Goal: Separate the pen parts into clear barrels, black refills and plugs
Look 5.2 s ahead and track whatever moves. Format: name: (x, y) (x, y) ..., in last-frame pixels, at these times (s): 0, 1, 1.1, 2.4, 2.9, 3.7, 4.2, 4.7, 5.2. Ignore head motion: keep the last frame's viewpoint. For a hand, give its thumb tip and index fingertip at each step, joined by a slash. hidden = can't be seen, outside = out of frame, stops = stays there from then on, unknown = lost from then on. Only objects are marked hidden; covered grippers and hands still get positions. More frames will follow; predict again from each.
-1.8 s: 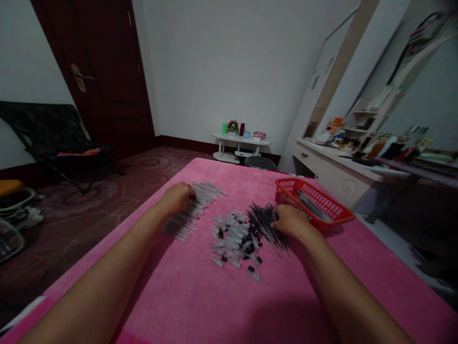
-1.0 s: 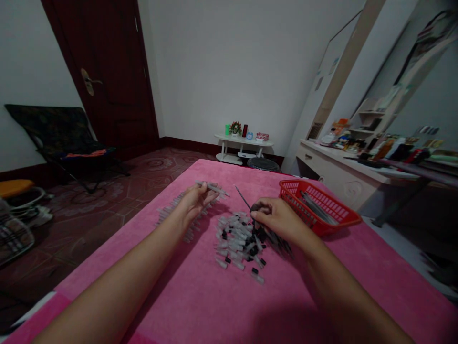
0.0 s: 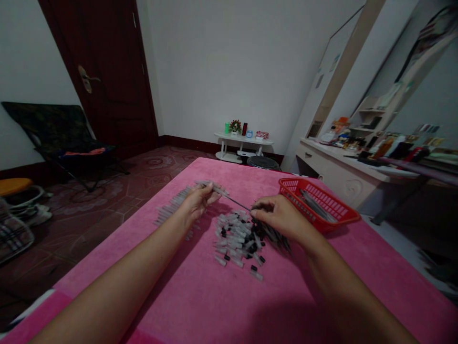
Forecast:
clear pen barrel: (213, 188) (218, 190) (218, 190) (230, 200) (229, 200) (232, 203) stops
left hand: (215, 185)/(214, 185) (216, 189)/(218, 188) (217, 188)/(218, 189) (230, 199)/(228, 198) (230, 198)/(227, 199) (233, 200)/(226, 200) (234, 202)/(230, 201) stops
right hand: (253, 213)/(252, 218) (265, 228)/(263, 226) (265, 230)/(261, 227) (250, 209)/(249, 203) (251, 208)/(249, 205) (251, 210)/(249, 205) (250, 203)/(249, 206) (247, 203)/(248, 212) (249, 204)/(252, 215)

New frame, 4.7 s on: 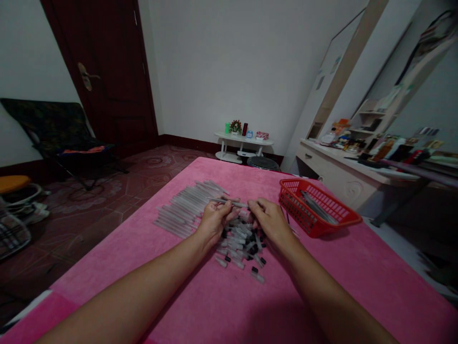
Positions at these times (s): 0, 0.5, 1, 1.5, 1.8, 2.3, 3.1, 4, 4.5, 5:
clear pen barrel: (233, 204) (233, 204) (232, 203) (232, 203) (229, 201) (220, 190) (241, 207) (242, 210) (246, 212) (315, 187)
clear and black pen cap: hidden hidden hidden hidden hidden hidden (264, 201) (258, 209) (261, 213) hidden
left hand: (234, 202)/(230, 201) (235, 202)/(232, 202) (235, 202)/(231, 201) (234, 202)/(232, 201) (234, 201)/(229, 199) (225, 194)/(230, 192) (240, 210)/(242, 207) (238, 213)/(243, 214) (240, 213)/(245, 211) (225, 198)/(229, 189)
right hand: (248, 204)/(249, 213) (250, 205)/(253, 215) (248, 205)/(251, 215) (249, 205)/(252, 219) (251, 203)/(250, 218) (251, 232)/(251, 230) (266, 202)/(262, 199) (260, 210)/(254, 208) (260, 212)/(256, 214) (328, 190)/(333, 191)

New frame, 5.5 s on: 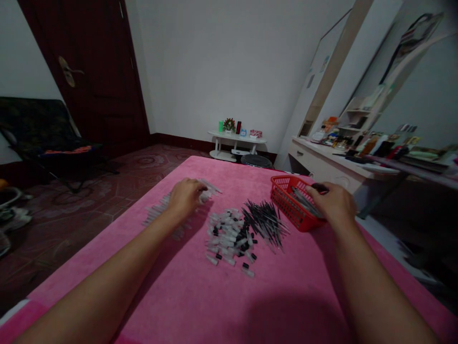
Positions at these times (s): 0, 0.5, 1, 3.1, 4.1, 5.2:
pile of clear pen barrels: (179, 207) (179, 207) (179, 207) (214, 189) (217, 190) (221, 192)
left hand: (202, 192)/(207, 191) (178, 208)/(186, 204) (183, 214)/(191, 206) (208, 193)/(204, 175) (203, 175)/(208, 180) unknown
right hand: (307, 186)/(313, 187) (274, 191)/(273, 192) (253, 219)/(251, 219) (210, 184)/(213, 179) (227, 205)/(221, 183) (245, 201)/(241, 197)

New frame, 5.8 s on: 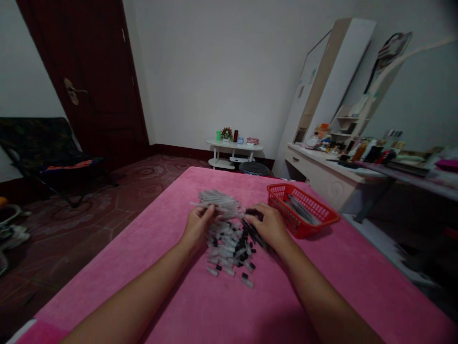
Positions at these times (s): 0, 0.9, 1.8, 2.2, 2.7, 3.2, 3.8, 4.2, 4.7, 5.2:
clear pen barrel: (208, 206) (207, 207) (211, 210) (219, 216) (210, 209) (215, 213) (220, 215) stops
left hand: (215, 207)/(217, 208) (214, 207)/(214, 208) (216, 209)/(217, 210) (222, 213)/(222, 212) (210, 208)/(211, 207) (221, 212)/(219, 212) stops
right hand: (246, 219)/(245, 216) (258, 231)/(258, 234) (250, 233)/(252, 239) (246, 214)/(245, 218) (255, 248)/(254, 244) (248, 237)/(247, 235) (239, 223)/(237, 220) (240, 220)/(236, 216) (238, 221)/(242, 219) (237, 222)/(240, 219)

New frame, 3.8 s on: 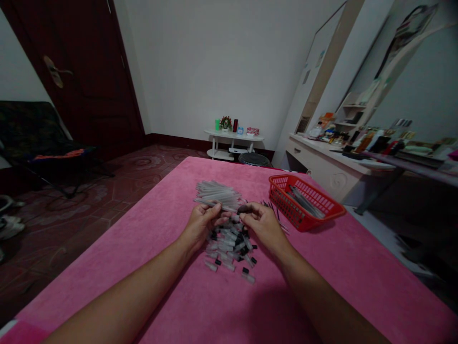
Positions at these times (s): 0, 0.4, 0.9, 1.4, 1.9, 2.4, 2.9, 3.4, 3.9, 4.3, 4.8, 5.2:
clear pen barrel: (220, 207) (221, 208) (220, 207) (221, 208) (222, 208) (223, 209) (224, 210) (223, 210) (211, 204) (218, 201) (228, 211) (234, 214)
left hand: (222, 206)/(221, 204) (222, 206)/(221, 205) (222, 206)/(220, 204) (223, 206)/(220, 205) (225, 208)/(221, 205) (226, 209)/(222, 206) (226, 210)/(222, 207) (226, 211)/(223, 207) (214, 198)/(215, 201) (221, 204)/(225, 204) (230, 214)/(233, 215) (232, 219)/(237, 218)
right hand: (241, 216)/(238, 213) (242, 213)/(237, 208) (239, 214)/(243, 211) (238, 215)/(241, 212) (238, 214)/(240, 213) (241, 212)/(241, 220) (239, 214)/(241, 220) (239, 212)/(241, 226) (238, 229)/(244, 232) (252, 242)/(251, 236) (255, 213)/(253, 209) (257, 209)/(254, 206)

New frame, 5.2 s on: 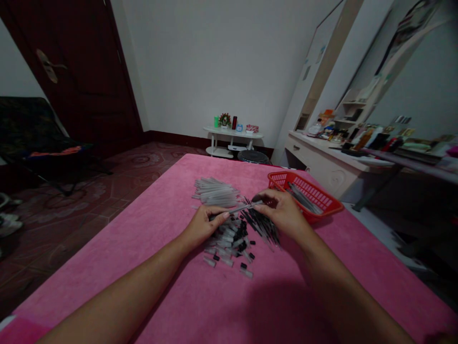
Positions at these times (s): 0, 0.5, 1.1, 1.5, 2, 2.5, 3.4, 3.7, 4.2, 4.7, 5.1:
clear pen barrel: (233, 210) (231, 213) (233, 215) (272, 183) (299, 192) hidden hidden hidden hidden hidden hidden
clear and black pen cap: (257, 204) (251, 209) (246, 214) (294, 185) hidden hidden hidden hidden hidden hidden hidden
clear pen barrel: hidden hidden hidden hidden hidden hidden (205, 194) (207, 195) (217, 194) (221, 201) (221, 202)
black pen refill: hidden hidden hidden hidden hidden hidden (240, 210) (240, 211) (247, 197) (247, 204) (243, 200)
left hand: (230, 215)/(235, 214) (230, 216)/(236, 215) (226, 221)/(231, 214) (215, 201)/(221, 192) (205, 201)/(209, 200) (207, 211)/(210, 208) (205, 192)/(204, 189) (206, 194)/(205, 191) (203, 203)/(216, 193) (208, 210)/(225, 202) (212, 209)/(225, 201)
right hand: (256, 206)/(252, 202) (249, 210)/(246, 208) (246, 215)/(246, 210) (291, 186)/(289, 184) (302, 186)/(302, 184) (264, 223)/(264, 219) (249, 217)/(246, 217) (250, 216)/(246, 217) (261, 200)/(257, 200) (259, 205)/(255, 204) (258, 194)/(260, 185)

